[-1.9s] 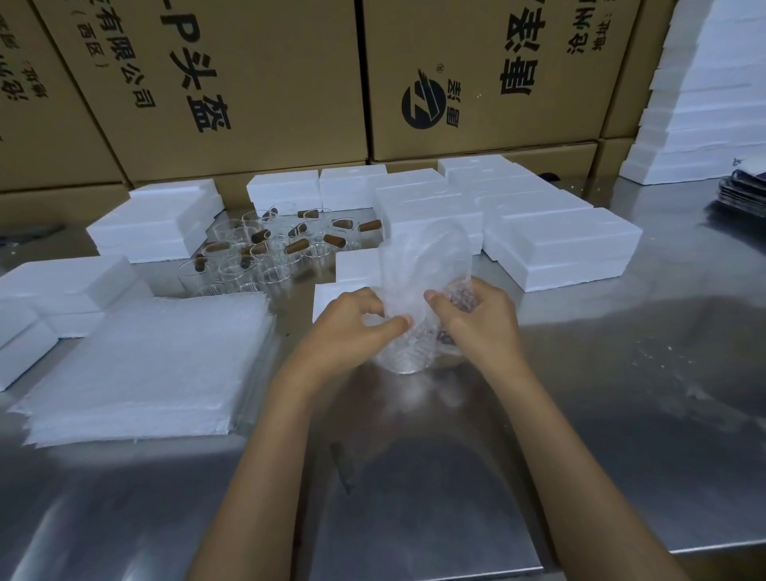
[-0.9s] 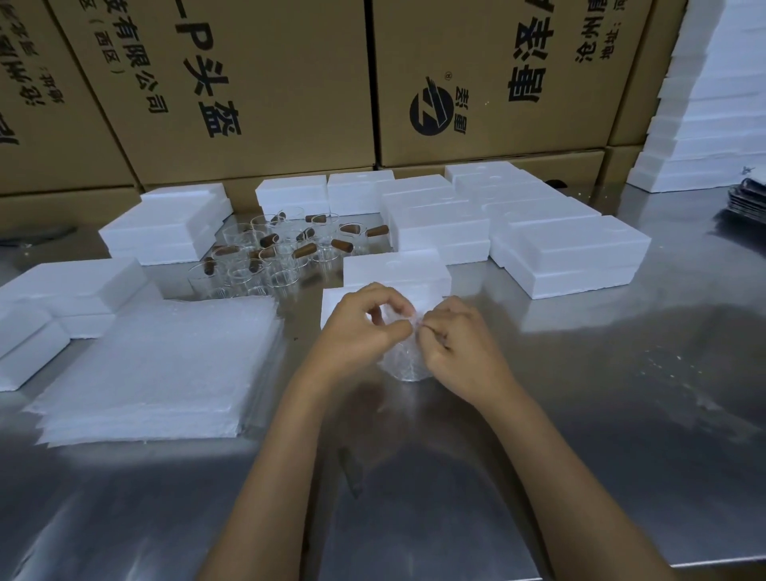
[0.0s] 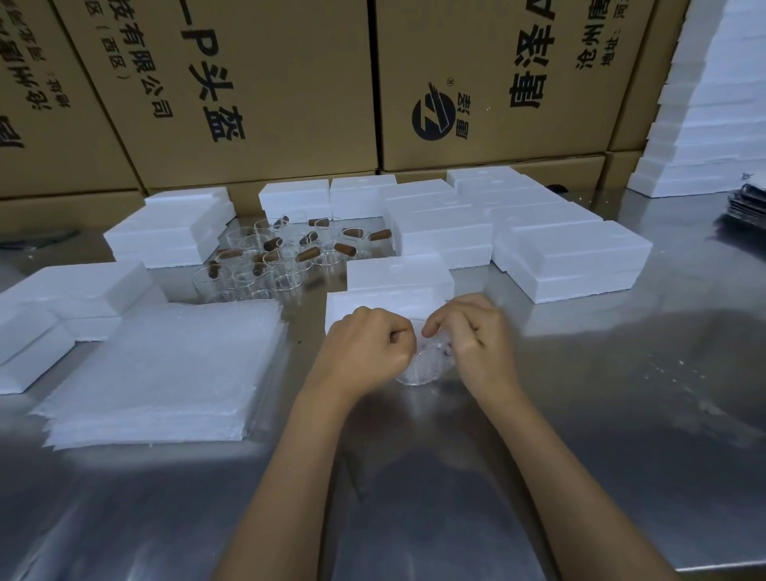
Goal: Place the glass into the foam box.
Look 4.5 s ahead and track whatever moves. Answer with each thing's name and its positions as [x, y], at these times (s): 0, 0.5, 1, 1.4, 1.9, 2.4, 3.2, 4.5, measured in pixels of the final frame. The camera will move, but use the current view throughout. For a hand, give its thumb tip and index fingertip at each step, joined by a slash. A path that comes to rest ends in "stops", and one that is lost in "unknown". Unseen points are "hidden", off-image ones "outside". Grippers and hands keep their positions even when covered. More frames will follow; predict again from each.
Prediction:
glass cup with wooden handle: [421, 357] [428, 349] [393, 290] [365, 299] [380, 306] [387, 310] [387, 310] hidden
bubble wrap sheet: [424, 353] [430, 344] [392, 288] [363, 297] [383, 304] [386, 308] [386, 308] hidden
white foam box lid: [400, 273] [400, 273] [400, 273] [400, 273] [400, 273] [400, 273] [404, 270] [401, 291]
left hand: [395, 336]/[404, 350] [447, 358]/[426, 317] [398, 310]/[378, 255] [373, 308]/[339, 272] [364, 288]/[361, 277] [332, 266]/[363, 273] [345, 257]/[339, 245] [351, 288]/[355, 305]
right hand: [452, 320]/[429, 337] [467, 311]/[451, 318] [428, 297]/[425, 277] [409, 297]/[403, 284] [429, 298]/[425, 287] [459, 261]/[438, 278] [465, 260]/[472, 268] [452, 281]/[450, 306]

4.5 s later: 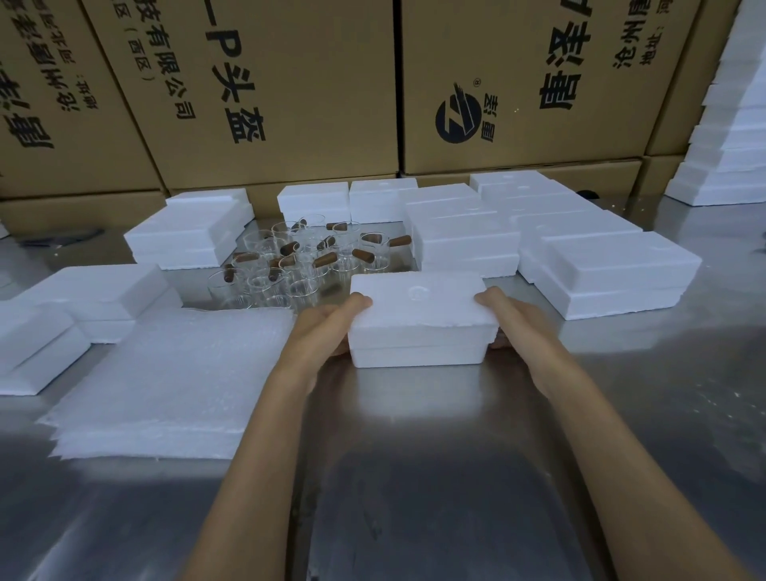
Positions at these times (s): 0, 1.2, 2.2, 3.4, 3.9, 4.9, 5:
white foam box base: [419, 347] [71, 262] [82, 280] stops
white foam box lid: [423, 305] [61, 226] [68, 240] stops
white foam box base: [186, 249] hidden [197, 242] [236, 187] [368, 246] [429, 354] [429, 354]
white foam box lid: [181, 224] hidden [187, 214] [226, 153] [362, 200] [427, 292] [430, 272]
left hand: [369, 299]/[372, 317] [80, 216]/outside [175, 217]/[134, 236] [199, 155]/[175, 179] [336, 206]/[296, 223] [362, 285]/[367, 305] [361, 281]/[369, 291]
right hand: [478, 295]/[474, 321] [97, 213]/[144, 246] [224, 196]/[219, 202] [269, 168]/[271, 178] [422, 206]/[424, 232] [484, 285]/[469, 309] [487, 280]/[471, 287]

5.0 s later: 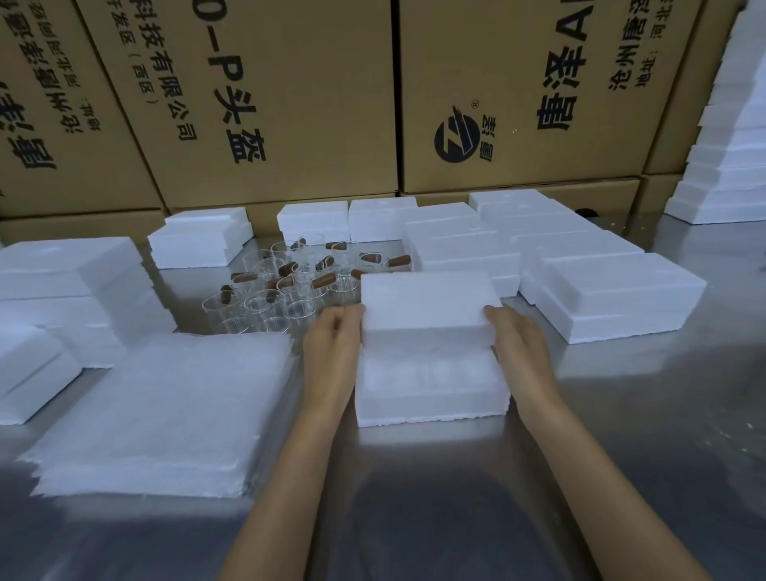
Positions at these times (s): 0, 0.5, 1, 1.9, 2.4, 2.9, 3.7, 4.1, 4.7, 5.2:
white foam box lid: [429, 307] [425, 328] stops
glass cup with wooden handle: [239, 322] [239, 322] [246, 318] [462, 302] [418, 289] [423, 290] [432, 279] [407, 287] [425, 299] [419, 297]
left hand: [359, 307]/[367, 316] [357, 321]/[359, 311] [274, 309]/[256, 312] [447, 306]/[424, 278] [369, 289]/[390, 275] [407, 289]/[411, 271] [438, 327]/[400, 265] [422, 318]/[386, 266] [446, 324]/[412, 268] [437, 323]/[411, 264]
right hand: [487, 305]/[471, 311] [496, 313]/[482, 341] [506, 308]/[484, 323] [425, 319]/[472, 285] [394, 303]/[432, 283] [435, 284]/[401, 305] [454, 283]/[430, 299] [448, 286]/[428, 295] [453, 289]/[439, 284] [462, 294]/[462, 288]

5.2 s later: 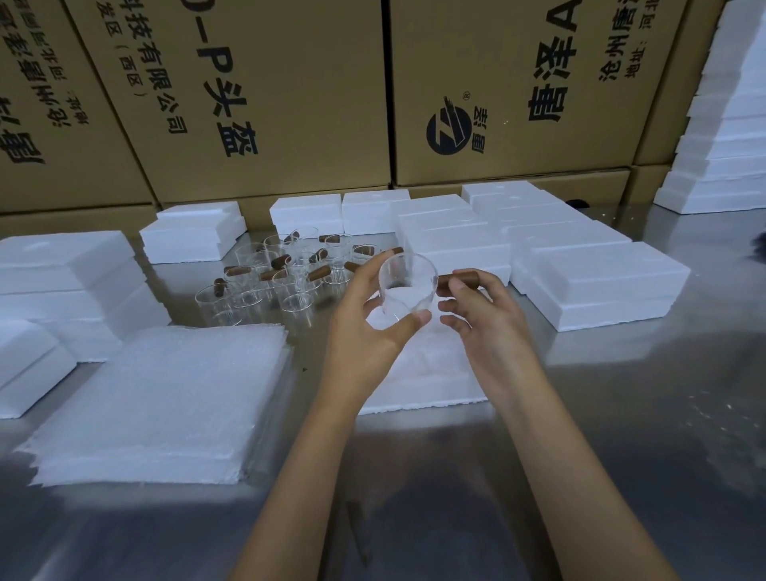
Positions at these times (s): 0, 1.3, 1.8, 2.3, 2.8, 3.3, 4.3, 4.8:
glass cup with wooden handle: [408, 285] [425, 270] [419, 263] [380, 301] [428, 275] [421, 290] [384, 307] [354, 304]
bubble wrap sheet: [160, 391] [156, 394] [277, 349] [357, 311] [408, 255] [430, 278] [434, 316] [388, 296]
left hand: [428, 312]/[402, 254] [257, 384]/[241, 373] [294, 291]/[300, 292] [351, 261]/[360, 256] [432, 314]/[438, 319] [419, 300]/[428, 296] [410, 298]/[377, 262] [366, 271]/[337, 255]
right hand: [452, 283]/[452, 277] [440, 297]/[435, 302] [435, 293]/[425, 300] [418, 319]/[428, 324] [438, 307]/[445, 306] [439, 315]/[435, 312] [406, 312]/[398, 310] [462, 283]/[453, 272]

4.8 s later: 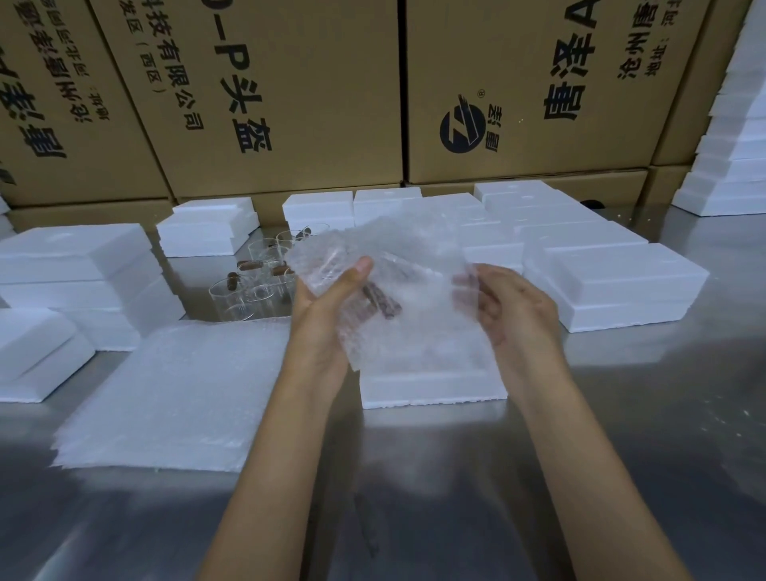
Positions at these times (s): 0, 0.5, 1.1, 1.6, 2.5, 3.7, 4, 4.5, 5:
glass cup with wooden handle: [365, 300] [388, 314] [436, 363] [427, 401] [429, 400] [430, 397] [414, 310] [401, 329] [405, 336]
bubble wrap sheet: [401, 291] [415, 290] [442, 332] [431, 372] [434, 400] [436, 395] [418, 311] [408, 329] [408, 337]
left hand: [379, 267]/[350, 251] [395, 286]/[384, 266] [447, 375]/[437, 325] [436, 400]/[442, 360] [430, 384]/[436, 381] [439, 407]/[427, 356] [420, 335]/[406, 279] [402, 338]/[381, 297] [373, 291]/[374, 291]
right hand: [473, 280]/[465, 270] [454, 283]/[446, 286] [452, 297]/[458, 318] [423, 324]/[434, 343] [452, 325]/[430, 358] [473, 376]/[473, 390] [467, 307]/[463, 299] [442, 325]/[440, 316] [474, 285]/[476, 285]

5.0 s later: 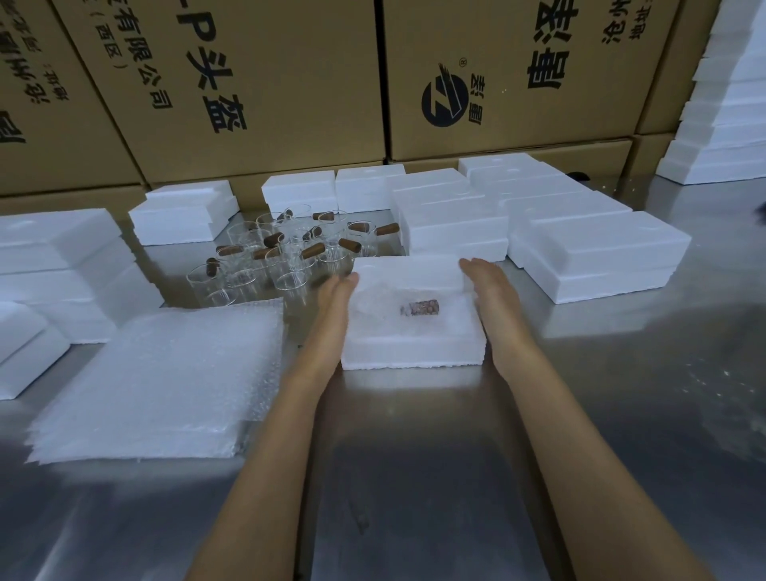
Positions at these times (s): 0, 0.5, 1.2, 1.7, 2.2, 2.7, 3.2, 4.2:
white foam box base: [413, 334] [413, 334] [413, 334] [412, 350] [375, 333] [171, 275] [0, 194] outside
white foam box lid: [409, 272] [410, 258] [409, 299] [412, 301] [388, 278] [184, 220] outside outside
left hand: [356, 269]/[358, 270] [319, 242]/[330, 235] [358, 290]/[347, 273] [361, 297]/[351, 290] [329, 261]/[326, 259] [124, 200]/[129, 207] outside [116, 126]/[56, 79]
right hand: [458, 259]/[461, 259] [485, 241]/[493, 233] [462, 277]/[476, 275] [460, 280]/[469, 290] [448, 268]/[444, 275] [249, 219]/[276, 227] [9, 132]/[105, 167] [151, 167]/[157, 173]

